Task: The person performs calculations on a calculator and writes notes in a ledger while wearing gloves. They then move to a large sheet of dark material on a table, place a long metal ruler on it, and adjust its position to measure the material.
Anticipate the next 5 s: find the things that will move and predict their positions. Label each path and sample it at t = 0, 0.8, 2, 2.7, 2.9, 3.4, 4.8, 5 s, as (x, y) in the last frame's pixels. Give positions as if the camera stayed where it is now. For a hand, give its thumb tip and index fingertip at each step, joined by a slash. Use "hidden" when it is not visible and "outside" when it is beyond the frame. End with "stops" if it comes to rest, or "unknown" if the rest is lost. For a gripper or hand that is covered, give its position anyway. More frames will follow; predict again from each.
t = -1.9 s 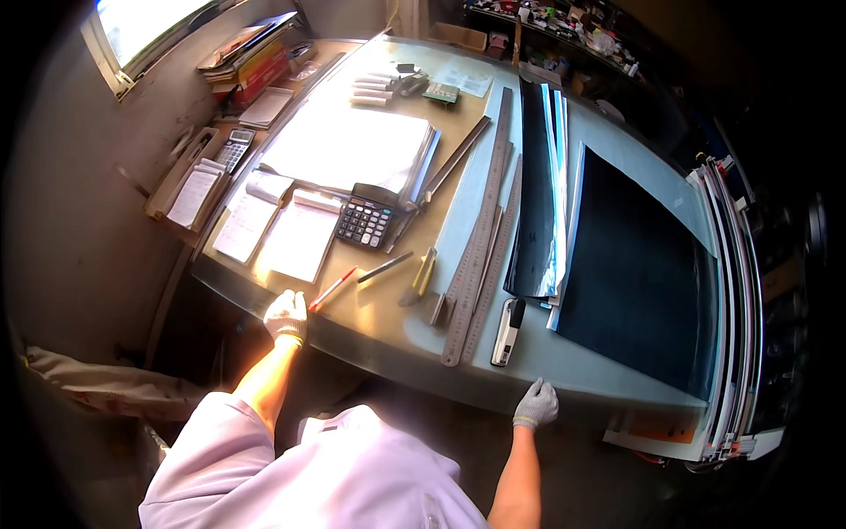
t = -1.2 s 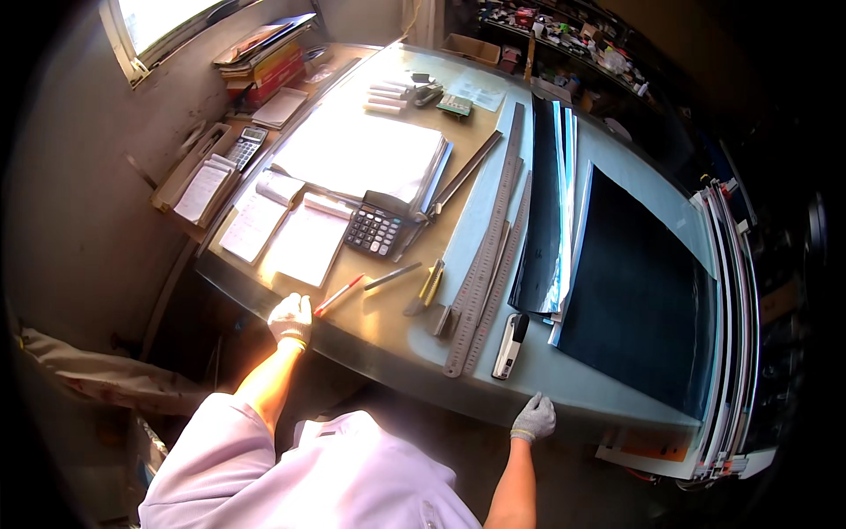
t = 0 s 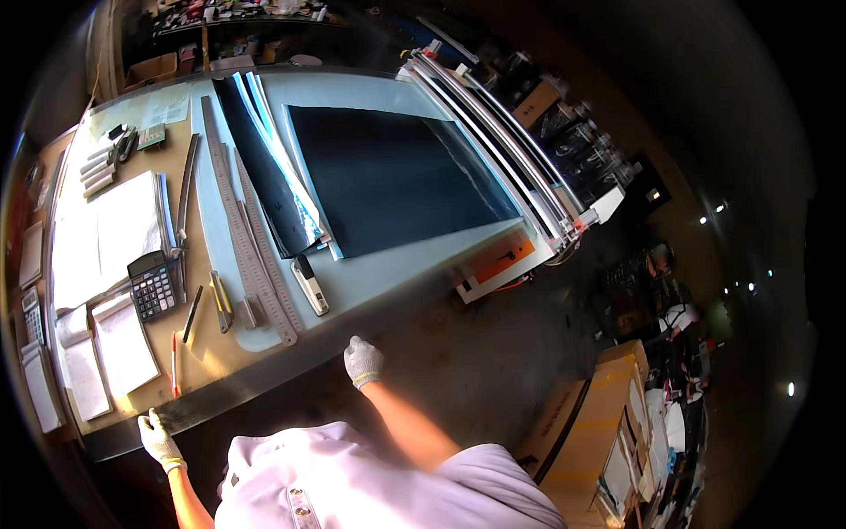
left hand: (150, 409)/(156, 423) (172, 414)/(164, 428) (214, 425)/(220, 399) (212, 425)/(216, 393) stops
right hand: (350, 346)/(353, 348) (353, 345)/(358, 354) (387, 318)/(379, 331) (410, 308)/(403, 322) stops

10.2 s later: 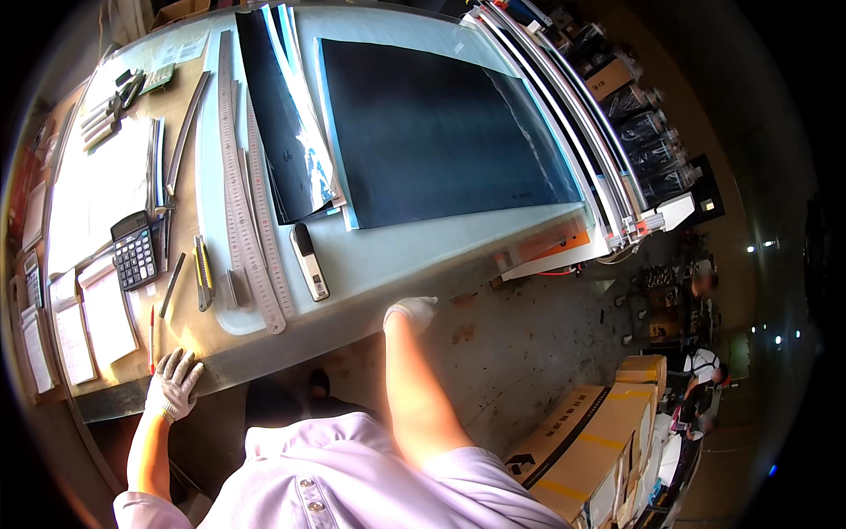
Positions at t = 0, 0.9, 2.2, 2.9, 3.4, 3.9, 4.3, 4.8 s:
left hand: (194, 397)/(198, 365) (194, 397)/(198, 365) (194, 397)/(198, 366) (196, 399)/(199, 367) (201, 396)/(208, 364) (206, 393)/(213, 362) (209, 387)/(214, 358) (209, 385)/(214, 362)
right hand: (437, 298)/(426, 310) (436, 298)/(427, 311) (437, 299)/(424, 310) (439, 298)/(421, 308) (446, 296)/(424, 309) (444, 295)/(445, 302) (453, 285)/(462, 291) (421, 302)/(438, 305)

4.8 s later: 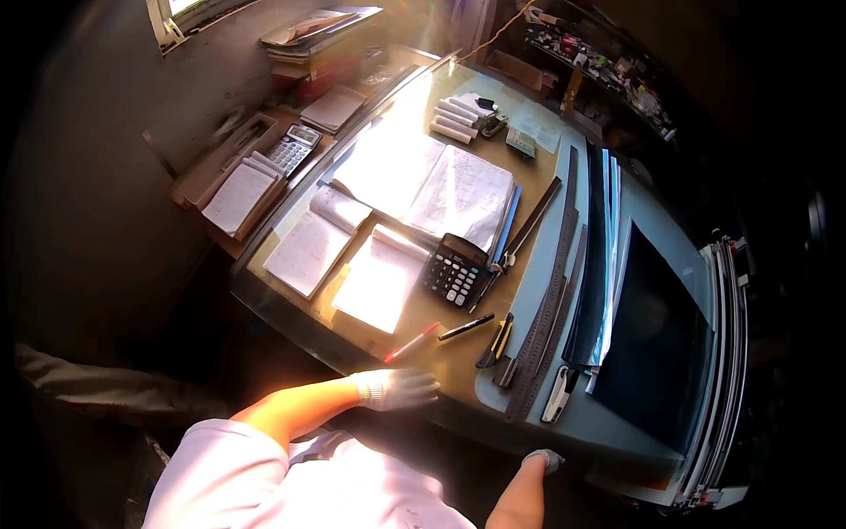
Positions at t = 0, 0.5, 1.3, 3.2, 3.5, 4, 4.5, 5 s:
left hand: (406, 402)/(436, 396) (329, 379)/(356, 371) (290, 341)/(317, 342) (287, 336)/(310, 333) (287, 334)/(308, 332) (286, 333)/(308, 332) (289, 336)/(314, 333) (292, 341)/(319, 336)
right hand: (555, 457)/(559, 466) (515, 450)/(503, 461) (504, 455)/(498, 462) (495, 445)/(497, 456) stops

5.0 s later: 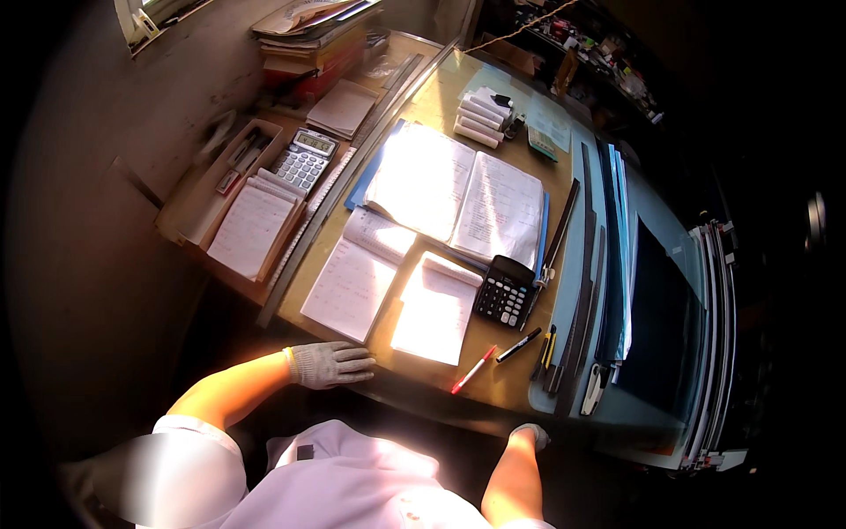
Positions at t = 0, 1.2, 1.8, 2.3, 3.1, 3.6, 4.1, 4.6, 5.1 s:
right hand: (523, 438)/(529, 445) (542, 443)/(536, 449) (544, 441)/(533, 445) (541, 440)/(536, 446) (542, 440)/(535, 446) (543, 441)/(535, 446) (543, 438)/(536, 445) (542, 436)/(536, 445) (558, 390)/(574, 392)

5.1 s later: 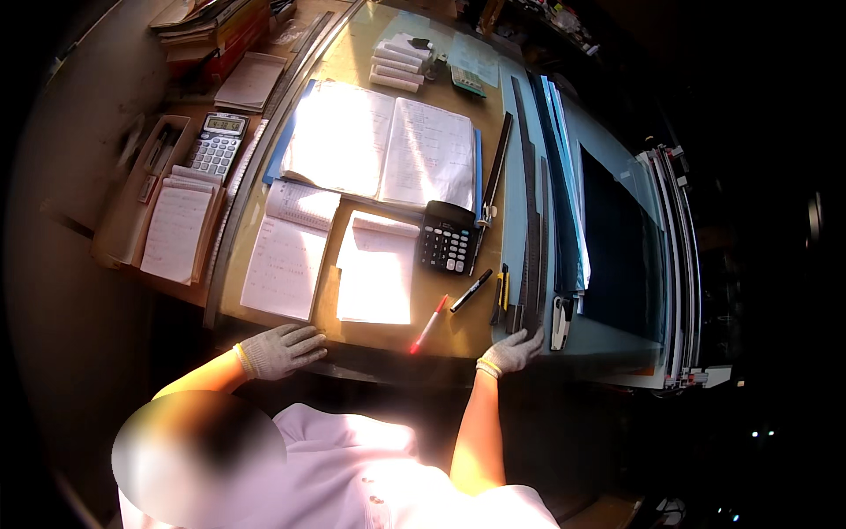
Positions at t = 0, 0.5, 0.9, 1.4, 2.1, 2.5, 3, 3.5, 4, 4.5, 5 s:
right hand: (522, 332)/(539, 331) (448, 254)/(462, 234) (420, 270)/(427, 255) (444, 261)/(455, 247) (444, 271)/(452, 260) (451, 259)/(462, 247) (449, 252)/(459, 234) (421, 270)/(428, 254) (444, 258)/(453, 242) (442, 266)/(450, 250) (447, 274)/(452, 266)

